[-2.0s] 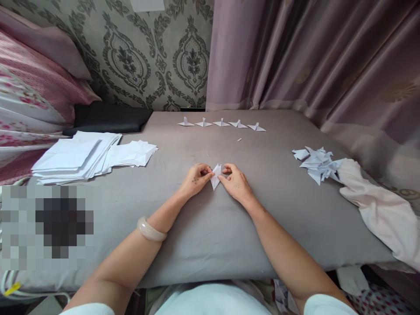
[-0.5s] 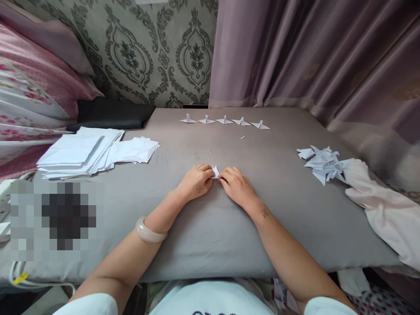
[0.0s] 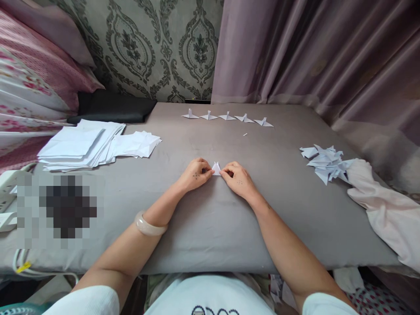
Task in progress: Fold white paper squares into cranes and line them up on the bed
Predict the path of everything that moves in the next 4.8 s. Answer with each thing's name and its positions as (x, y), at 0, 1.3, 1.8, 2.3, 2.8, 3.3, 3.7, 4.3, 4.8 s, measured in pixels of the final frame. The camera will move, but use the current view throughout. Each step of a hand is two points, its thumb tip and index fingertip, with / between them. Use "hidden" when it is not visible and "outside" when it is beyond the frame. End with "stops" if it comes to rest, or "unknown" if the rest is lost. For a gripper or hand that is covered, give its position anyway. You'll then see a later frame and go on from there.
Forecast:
left hand: (213, 171)/(212, 174) (214, 170)/(213, 172) (207, 179)/(216, 179) (202, 171)/(211, 172) (211, 171)/(210, 163) (211, 173)/(214, 168) (214, 172)/(217, 172) (214, 169)/(213, 173) (214, 172)/(216, 165)
right hand: (221, 172)/(221, 176) (221, 173)/(221, 173) (225, 179)/(215, 175) (227, 176)/(223, 176) (223, 173)/(217, 175) (222, 176)/(221, 168) (220, 176)/(216, 173) (221, 171)/(218, 172) (229, 171)/(224, 167)

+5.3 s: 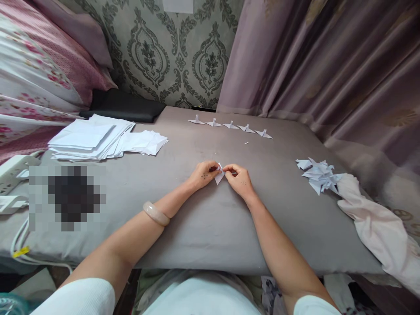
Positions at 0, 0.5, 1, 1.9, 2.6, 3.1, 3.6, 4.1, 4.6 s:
left hand: (221, 171)/(220, 172) (221, 170)/(221, 174) (223, 171)/(223, 175) (223, 170)/(224, 174) (210, 168)/(209, 166) (216, 173)/(214, 172) (214, 171)/(213, 165) (218, 170)/(220, 169) (219, 172)/(219, 171)
right hand: (228, 173)/(222, 171) (222, 166)/(221, 171) (222, 167)/(223, 174) (225, 167)/(228, 173) (226, 168)/(226, 174) (230, 167)/(229, 173) (228, 173)/(226, 169) stops

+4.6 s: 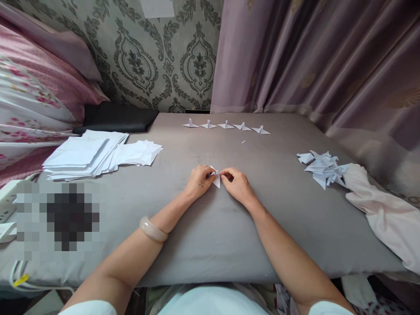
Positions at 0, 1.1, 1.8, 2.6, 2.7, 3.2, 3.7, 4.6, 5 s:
white paper crane: (217, 179) (215, 178) (218, 179) (201, 166) (200, 166) (205, 167) (206, 162) (203, 161) (251, 139)
left hand: (216, 175)/(217, 175) (217, 175)/(218, 176) (217, 174)/(219, 177) (201, 167)/(198, 163) (199, 169)/(196, 167) (200, 168)/(200, 172) (203, 166)/(202, 169) (192, 165)/(197, 161) (195, 163)/(199, 163)
right hand: (224, 177)/(220, 176) (219, 172)/(219, 176) (221, 171)/(224, 175) (222, 170)/(223, 175) (222, 171)/(223, 176) (228, 161)/(225, 159) (244, 137)/(245, 139) (206, 161)/(208, 162) (254, 139)/(255, 141)

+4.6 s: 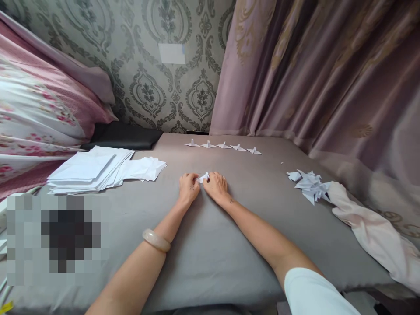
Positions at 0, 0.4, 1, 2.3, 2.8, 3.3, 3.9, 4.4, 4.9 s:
white paper crane: (204, 178) (246, 158) (248, 153) stops
white paper square: hidden hidden hidden hidden hidden hidden (155, 175) (170, 179) (170, 179)
left hand: (194, 181)/(198, 178) (197, 180)/(200, 179) (198, 180)/(200, 180) (200, 181)/(203, 181) (176, 182)/(180, 179) (155, 169)/(139, 166) (158, 169)/(158, 170) (150, 173)/(134, 170) (141, 167)/(139, 166)
right hand: (207, 177)/(208, 178) (249, 158)/(249, 160) (249, 157)/(250, 158) (226, 185)/(226, 180) stops

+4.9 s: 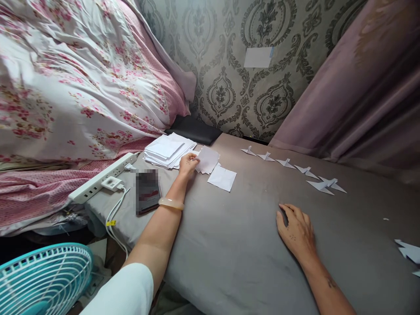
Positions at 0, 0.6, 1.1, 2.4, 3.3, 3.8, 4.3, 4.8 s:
white paper square: (222, 178) (222, 178) (222, 178) (222, 178) (222, 178) (222, 178) (227, 181) (235, 177)
creased white paper square: (207, 160) (197, 136) (228, 178) (262, 216) (269, 225) (267, 224) (268, 218) (268, 220)
left hand: (201, 161)/(199, 159) (193, 144)/(193, 142) (224, 190)/(223, 190) (259, 195)/(254, 202) (274, 212)/(268, 216) (268, 208)/(263, 215) (221, 175)/(210, 171) (224, 176)/(226, 171)
right hand: (280, 213)/(280, 206) (280, 213)/(280, 206) (280, 213)/(279, 206) (267, 224)/(262, 223) (285, 223)/(280, 217) (283, 218)/(281, 215) stops

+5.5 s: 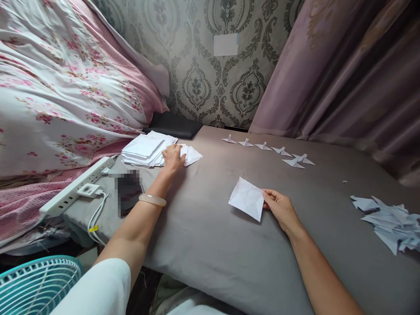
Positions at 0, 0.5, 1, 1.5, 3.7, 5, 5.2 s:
creased white paper square: (247, 199) (246, 194) (241, 191) (243, 193) (247, 195) (250, 198) (251, 196)
left hand: (185, 155)/(184, 148) (235, 175)/(231, 171) (237, 181)/(235, 183) (238, 187)/(234, 182) (239, 204)/(240, 208) (238, 199)/(246, 199) (242, 202)/(245, 201)
right hand: (260, 193)/(259, 191) (260, 191)/(261, 191) (265, 198)/(259, 182) (259, 204)/(249, 202) (268, 210)/(253, 207) (257, 206)/(248, 202) (255, 204)/(252, 205)

